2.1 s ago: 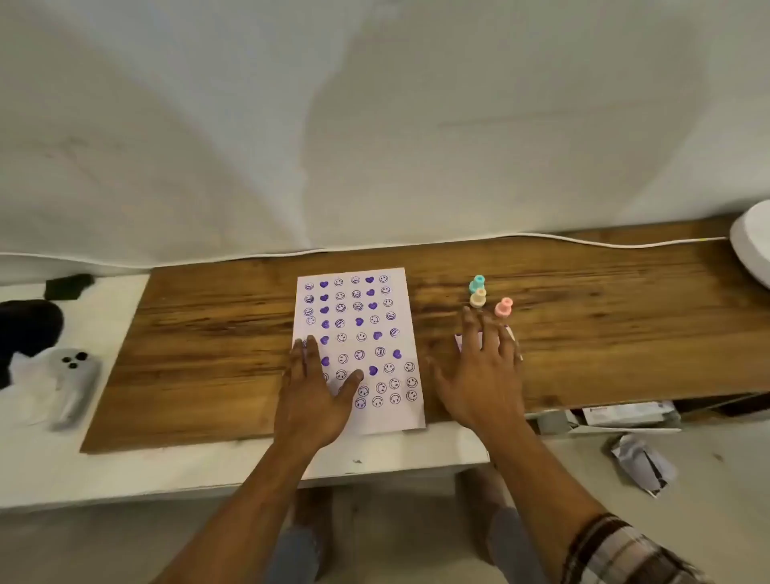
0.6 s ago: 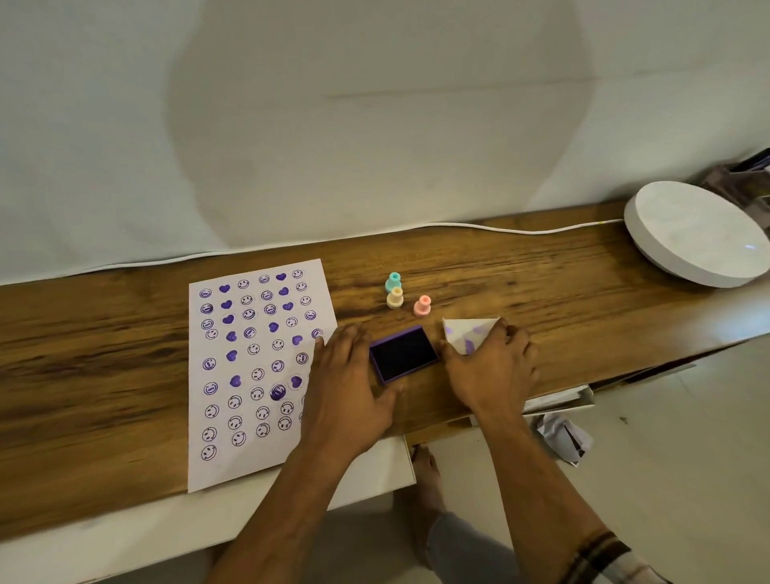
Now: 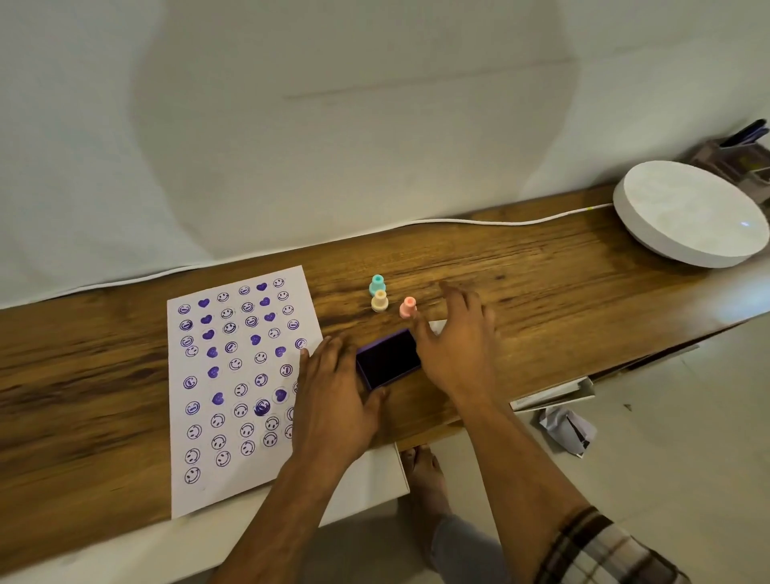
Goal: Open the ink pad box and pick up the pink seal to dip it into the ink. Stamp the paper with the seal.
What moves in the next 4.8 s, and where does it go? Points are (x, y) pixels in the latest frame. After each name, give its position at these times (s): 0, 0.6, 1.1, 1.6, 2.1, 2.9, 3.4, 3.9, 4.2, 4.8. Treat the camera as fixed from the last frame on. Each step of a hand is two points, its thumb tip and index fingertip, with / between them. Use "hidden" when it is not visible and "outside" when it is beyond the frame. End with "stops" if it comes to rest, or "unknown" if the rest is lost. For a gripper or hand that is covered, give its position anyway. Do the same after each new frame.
white paper sheet with purple stamps: (247, 383) (247, 383) (247, 383) (247, 383) (247, 383) (247, 383) (247, 383) (243, 356) stops
pink seal stamp: (408, 307) (406, 302) (379, 335) (376, 333) (392, 339) (390, 353) (236, 447) (233, 436) (213, 466) (215, 470)
small pink seal cap: hidden hidden (367, 338) (364, 336) (319, 332) (256, 338) (183, 371) (175, 366) stops
left hand: (386, 380)/(353, 333) (369, 364)/(345, 316) (360, 355)/(354, 319) (366, 348)/(357, 325) (322, 336)/(317, 331) (262, 346)/(255, 337) (188, 382)/(187, 374) (187, 372)/(178, 369) stops
right hand: (414, 306)/(442, 283) (406, 301)/(412, 295) (385, 339)/(383, 328) (380, 338)/(379, 323) (392, 334)/(396, 320) (392, 361)/(395, 343) (227, 458)/(235, 430) (234, 447)/(237, 422) (215, 466)/(216, 444) (214, 472)/(216, 451)

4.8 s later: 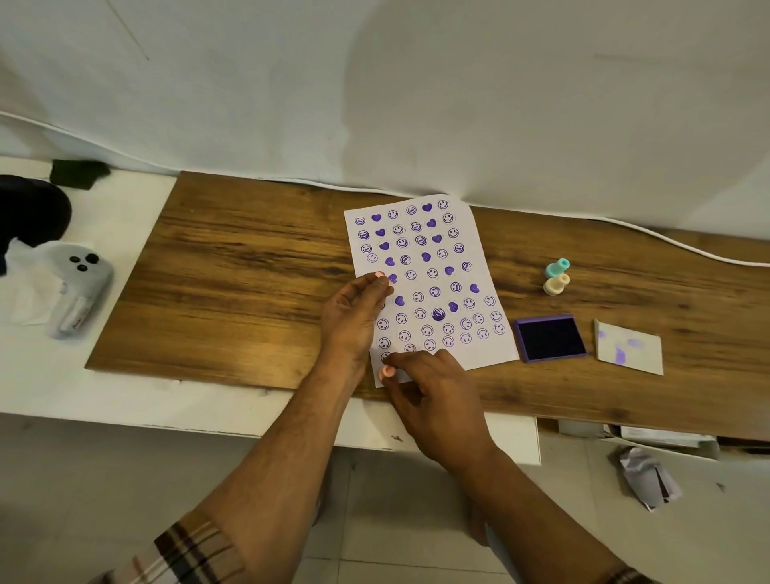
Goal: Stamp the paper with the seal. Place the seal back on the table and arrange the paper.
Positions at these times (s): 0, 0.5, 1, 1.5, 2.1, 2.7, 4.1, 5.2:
pink seal stamp: (387, 373) (386, 371) (470, 307) (472, 299) (468, 302) (526, 284) (541, 293) (541, 293)
small pink seal cap: (379, 275) (379, 275) (395, 279) (450, 296) (455, 301) hidden hidden hidden
ink-stained white ink pad lid: (628, 348) (628, 348) (628, 348) (628, 348) (628, 348) (628, 348) (624, 341) (546, 335)
left hand: (386, 284)/(384, 277) (384, 284)/(384, 278) (402, 291)/(398, 280) (447, 308)/(445, 290) (449, 307)/(451, 288) (457, 312)/(455, 282) (437, 303)/(439, 282) (422, 295)/(423, 273)
right hand: (389, 375)/(391, 358) (388, 372)/(387, 359) (473, 311)/(478, 296) (476, 304)/(481, 288) (473, 308)/(478, 289) (532, 288)/(536, 278) (596, 320)/(680, 319) (511, 326)/(580, 303)

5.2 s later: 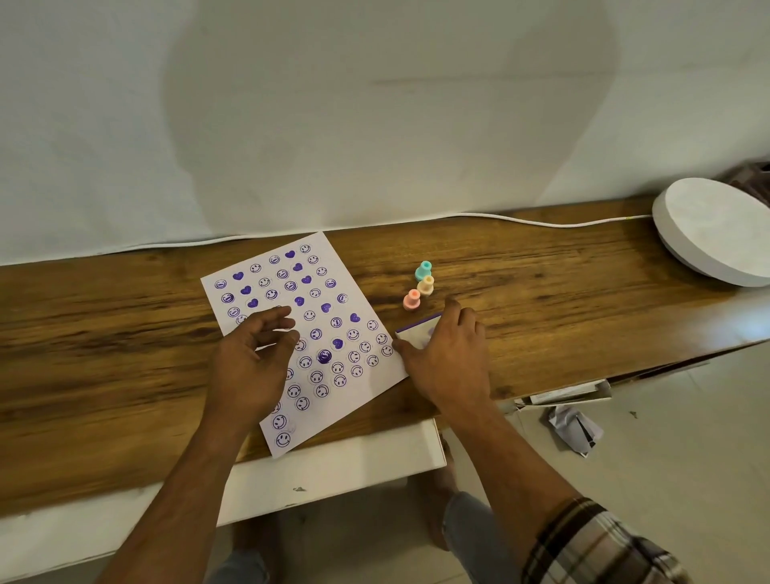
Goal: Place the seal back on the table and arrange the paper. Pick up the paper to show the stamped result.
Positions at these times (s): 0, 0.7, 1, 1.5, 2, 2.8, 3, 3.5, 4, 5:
white paper sheet with purple stamps: (303, 340) (296, 339) (303, 337) (288, 316) (216, 335) hidden hidden hidden hidden (279, 292)
left hand: (291, 335)/(287, 313) (265, 333)/(243, 314) (243, 333)/(238, 326) (203, 331)/(209, 320) outside unknown
right hand: (392, 338)/(449, 299) (344, 339)/(352, 292) (340, 359)/(348, 298) (362, 294)/(366, 277) (443, 250)/(434, 223) unknown

